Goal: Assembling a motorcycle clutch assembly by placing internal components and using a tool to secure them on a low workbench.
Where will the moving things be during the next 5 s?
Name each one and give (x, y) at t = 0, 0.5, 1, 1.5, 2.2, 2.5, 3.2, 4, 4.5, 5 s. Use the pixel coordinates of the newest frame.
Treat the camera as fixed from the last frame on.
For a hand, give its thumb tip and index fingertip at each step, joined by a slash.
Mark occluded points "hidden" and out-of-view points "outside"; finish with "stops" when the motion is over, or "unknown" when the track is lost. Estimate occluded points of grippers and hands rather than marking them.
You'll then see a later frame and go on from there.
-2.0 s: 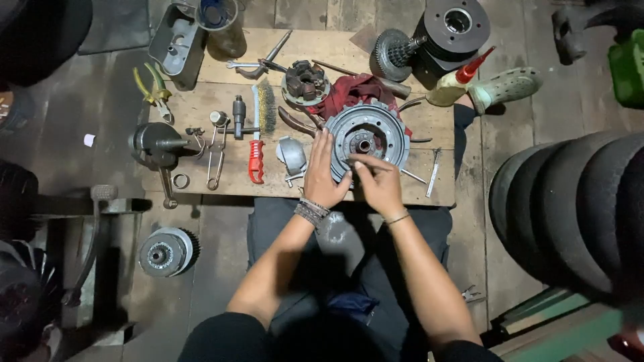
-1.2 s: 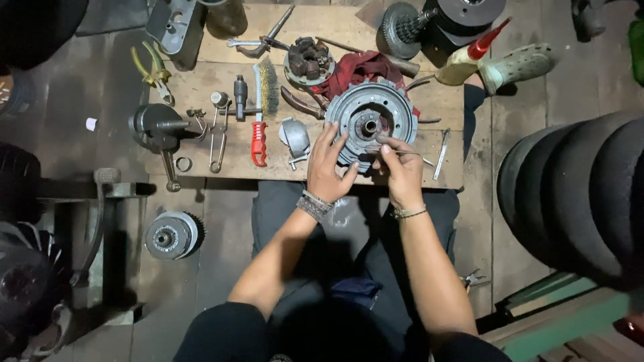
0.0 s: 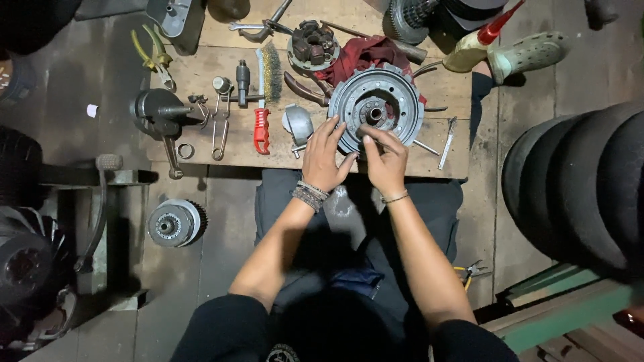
thin metal pick tool: (380, 143) (396, 145) (402, 153) (358, 137) (371, 144) (366, 126) (381, 137) (383, 122) (389, 126) (378, 129)
left hand: (356, 153)/(345, 123) (355, 149)/(346, 126) (343, 161)/(343, 147) (352, 153)/(340, 126) stops
right hand: (366, 137)/(361, 128) (381, 138)/(377, 128) (389, 149)/(386, 139) (360, 137)/(350, 132) (365, 143)/(357, 134) (365, 128)/(355, 119) (371, 133)/(366, 122) (373, 123)/(365, 115) (382, 123)/(373, 115) (371, 128)/(362, 121)

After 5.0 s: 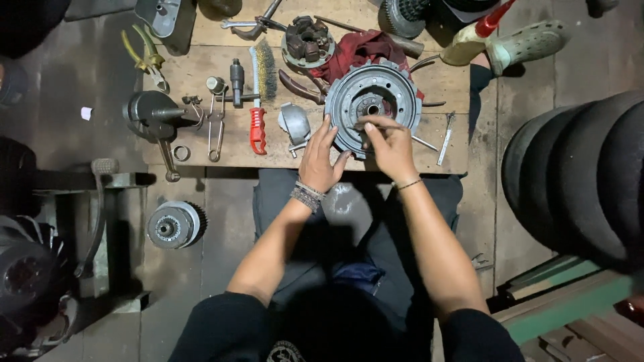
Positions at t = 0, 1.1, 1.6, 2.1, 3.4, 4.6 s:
thin metal pick tool: (374, 126) (370, 134) (367, 114) (373, 132) (374, 115) (404, 138)
left hand: (350, 149)/(337, 126) (349, 150)/(337, 127) (348, 151)/(338, 129) (348, 151)/(339, 128) (349, 151)/(341, 128) (340, 145)/(338, 152)
right hand: (367, 125)/(358, 118) (362, 131)/(352, 126) (359, 118)/(350, 114) (367, 129)/(358, 119) (365, 117)/(357, 113) (406, 131)/(401, 123)

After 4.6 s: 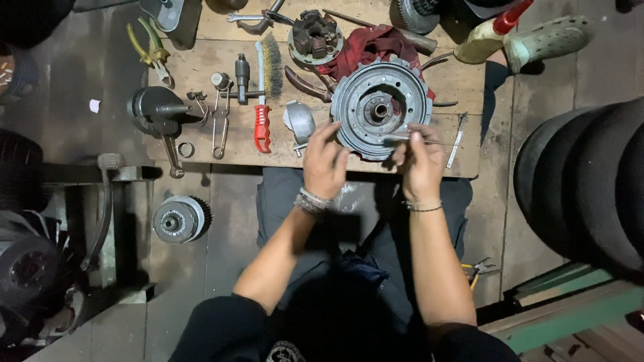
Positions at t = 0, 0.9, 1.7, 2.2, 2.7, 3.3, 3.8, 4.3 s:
thin metal pick tool: (413, 140) (382, 153) (374, 160) (377, 156) (387, 156) stops
left hand: (346, 146)/(344, 153) (355, 152)/(344, 129) (355, 155)/(345, 132) stops
right hand: (416, 133)/(410, 125) (374, 144)/(371, 132) (366, 145)/(360, 136) (369, 147)/(362, 138) (376, 145)/(369, 136) stops

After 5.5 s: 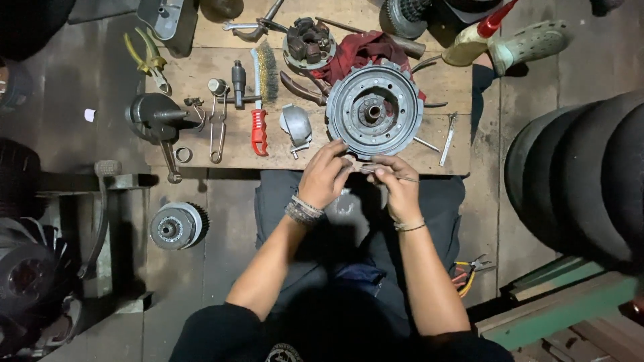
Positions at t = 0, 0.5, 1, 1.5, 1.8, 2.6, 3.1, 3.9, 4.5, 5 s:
thin metal pick tool: (390, 175) (407, 178) (383, 168) (374, 172) (399, 171) (386, 166) (421, 147) (385, 170) (383, 137) (412, 147)
left hand: (355, 168)/(351, 164) (355, 162)/(342, 138) (353, 153)/(350, 135) stops
right hand: (379, 168)/(375, 157) (398, 170)/(396, 159) (378, 154)/(372, 142) (371, 160)/(362, 152) (397, 158)/(391, 150) (391, 162)/(379, 154) (410, 142)/(402, 134) (388, 164)/(379, 158) (387, 142)/(387, 140) (407, 147)/(400, 139)

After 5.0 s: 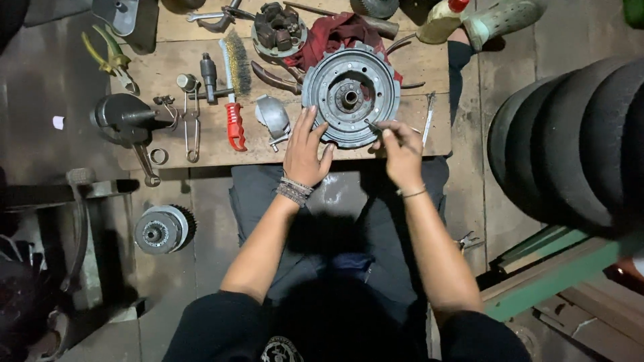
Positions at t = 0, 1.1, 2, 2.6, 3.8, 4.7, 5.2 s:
thin metal pick tool: (390, 131) (381, 143) (340, 134) (339, 134) (344, 89) (331, 105) (325, 114)
right hand: (386, 131)/(378, 123) (378, 133)/(370, 126) (331, 118)/(323, 111) (329, 118)/(322, 113) (343, 87)/(335, 81) (308, 90)/(314, 97) (330, 125)/(322, 119)

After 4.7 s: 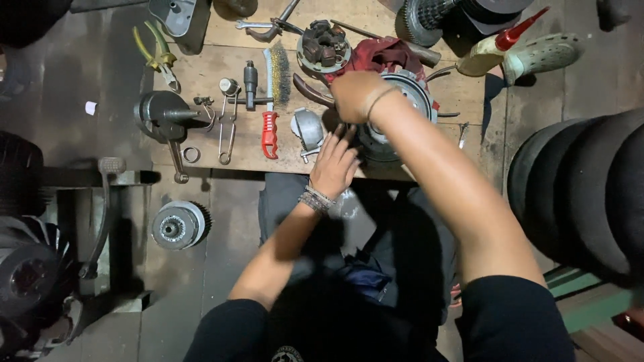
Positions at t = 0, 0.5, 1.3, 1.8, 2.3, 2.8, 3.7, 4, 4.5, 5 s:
thin metal pick tool: (368, 126) (361, 134) (375, 117) (392, 125) (385, 150) (387, 145) hidden hidden hidden hidden
left hand: (358, 160)/(355, 153) (354, 156)/(356, 149) (361, 157)/(361, 147) (363, 157)/(362, 146) (362, 157)/(358, 145) (363, 158)/(358, 145) (360, 165)/(356, 143) (364, 171)/(359, 142) (346, 182)/(343, 155) (154, 277)/(148, 267)
right hand: (346, 109)/(351, 115) (366, 145)/(358, 138) (382, 113)/(372, 109) (396, 124)/(388, 117) (372, 136)/(362, 130) (378, 137)/(370, 129) (415, 164)/(418, 147) (422, 177)/(423, 147) (451, 147)/(457, 146) (363, 228)/(359, 219)

